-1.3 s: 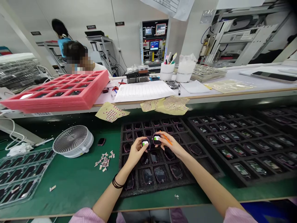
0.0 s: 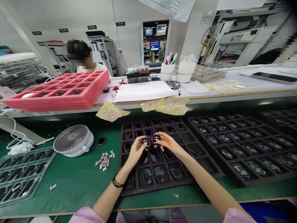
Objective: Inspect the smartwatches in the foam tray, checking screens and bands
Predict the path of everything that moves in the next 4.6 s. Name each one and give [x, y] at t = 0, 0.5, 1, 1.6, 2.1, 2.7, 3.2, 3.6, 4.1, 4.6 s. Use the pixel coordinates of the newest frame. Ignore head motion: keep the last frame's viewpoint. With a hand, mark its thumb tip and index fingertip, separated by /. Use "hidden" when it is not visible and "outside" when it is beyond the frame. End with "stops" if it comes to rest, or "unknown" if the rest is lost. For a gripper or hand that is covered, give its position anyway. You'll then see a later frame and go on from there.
left hand: [147, 143]/[146, 137] [148, 145]/[146, 137] [147, 143]/[146, 137] [145, 141]/[146, 138] [147, 144]/[145, 136] [148, 143]/[147, 140] [149, 145]/[146, 139] [148, 142]/[146, 144] [146, 141]/[147, 140] [147, 142]/[147, 140]

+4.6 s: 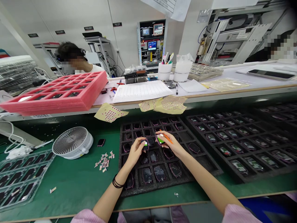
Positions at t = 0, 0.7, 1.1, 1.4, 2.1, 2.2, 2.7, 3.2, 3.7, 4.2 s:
purple smartwatch: [145, 144] [146, 143] [145, 143] [148, 146] [150, 151] [150, 151] [149, 150] [146, 146] stops
purple smartwatch: [161, 139] [159, 138] [157, 139] [154, 144] [153, 149] [153, 149] [153, 148] [150, 145] stops
orange stick tool: [166, 137] [166, 137] [165, 138] [161, 142] [162, 147] [162, 147] [160, 148] [169, 144] stops
left hand: [146, 141]/[146, 140] [150, 147]/[146, 136] [149, 148]/[145, 137] [151, 150]/[150, 141] [152, 154]/[154, 143] [152, 154]/[154, 143] [152, 154]/[154, 142] [149, 150]/[148, 139] stops
right hand: [158, 136]/[156, 134] [158, 137]/[155, 132] [157, 138]/[154, 133] [153, 142]/[149, 138] [153, 152]/[148, 145] [153, 152]/[149, 145] [150, 150]/[146, 143] [166, 137]/[157, 145] stops

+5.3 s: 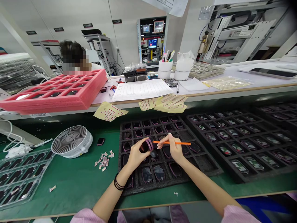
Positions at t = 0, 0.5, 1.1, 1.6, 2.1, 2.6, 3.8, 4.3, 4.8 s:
purple smartwatch: [151, 144] [151, 145] [151, 145] [151, 146] [151, 146] [151, 145] [154, 143] [154, 144] [167, 138]
orange stick tool: [172, 143] [170, 143] [170, 143] [170, 145] [169, 145] [172, 144] [163, 141] [164, 141] [176, 136]
left hand: [149, 150]/[149, 139] [149, 150]/[149, 138] [148, 151]/[149, 139] [149, 151]/[150, 139] [148, 151]/[150, 139] [149, 151]/[150, 139] [151, 149]/[154, 145] [148, 147]/[142, 135] [148, 146]/[145, 135]
right hand: [168, 135]/[159, 145] [167, 135]/[158, 145] [167, 135]/[158, 145] [167, 137]/[158, 147] [165, 138]/[157, 147] [169, 136]/[159, 146] [153, 145]/[163, 145] [155, 141]/[163, 144] [168, 137]/[177, 143]

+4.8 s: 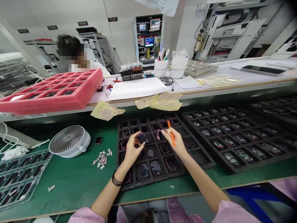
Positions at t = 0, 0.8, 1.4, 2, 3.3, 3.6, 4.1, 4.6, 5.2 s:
purple smartwatch: [141, 138] [176, 153] [176, 153] [176, 153] [176, 153] [176, 153] hidden hidden hidden
purple smartwatch: [162, 135] [193, 155] stops
orange stick tool: [171, 133] [206, 164] [178, 154] [131, 142] [102, 137] [101, 137] [101, 140] hidden hidden
black foam tray: [157, 150] [157, 150] [157, 150] [157, 150] [158, 161] [156, 158] stops
left hand: [144, 143]/[141, 133] [197, 178]/[193, 157] [127, 144]/[127, 137] [132, 150]/[132, 158] [99, 144]/[99, 147] [98, 144]/[99, 145] [97, 146]/[98, 147] [119, 137]/[122, 133] [127, 134]/[132, 128]
right hand: [163, 134]/[172, 140] [195, 162]/[198, 167] [170, 155]/[168, 151] [133, 149]/[126, 145] [133, 217]/[139, 207] [135, 189]/[134, 179] [143, 157]/[136, 147] stops

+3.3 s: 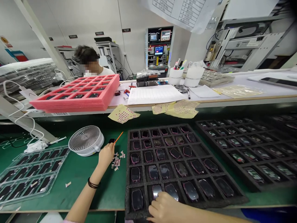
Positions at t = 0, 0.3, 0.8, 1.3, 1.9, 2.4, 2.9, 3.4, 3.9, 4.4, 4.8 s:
orange stick tool: [118, 138] [117, 137] [116, 140] hidden hidden hidden hidden hidden hidden [117, 149] [117, 149]
stack of purple smartwatches: hidden hidden hidden hidden [142, 132] [149, 128] [155, 129] [165, 127] [161, 127] [151, 138] [142, 149]
left hand: [114, 145]/[113, 147] [114, 144]/[113, 146] [112, 146]/[112, 147] [134, 139]/[136, 136] [141, 137]/[145, 131] [149, 133]/[153, 128] [156, 131]/[160, 128] [164, 129]/[167, 128] [165, 131]/[163, 122] [147, 153]/[153, 138] [121, 151]/[122, 150]
right hand: outside/[155, 214] [154, 193]/[152, 183] [158, 161]/[151, 151] [159, 160]/[152, 151] [160, 160]/[152, 152] [160, 159]/[153, 150] [160, 158]/[154, 149] [160, 156]/[154, 147] [166, 132]/[165, 128] [145, 149]/[144, 144] [141, 143]/[137, 145]

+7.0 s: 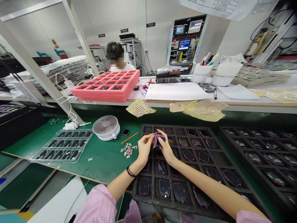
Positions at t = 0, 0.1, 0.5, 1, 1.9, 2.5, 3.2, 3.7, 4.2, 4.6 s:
stack of purple smartwatches: [159, 139] [159, 139] [157, 143] [158, 142] [157, 145] [153, 151] [154, 148] [154, 148] [155, 150] [155, 151]
left hand: [154, 136]/[154, 134] [155, 136]/[155, 135] [152, 139]/[156, 143] [136, 149]/[136, 148] [150, 148]/[152, 149] [150, 155]/[149, 150] [135, 150]/[134, 150] [133, 146]/[136, 147] [148, 152]/[151, 151] [149, 153]/[153, 152]

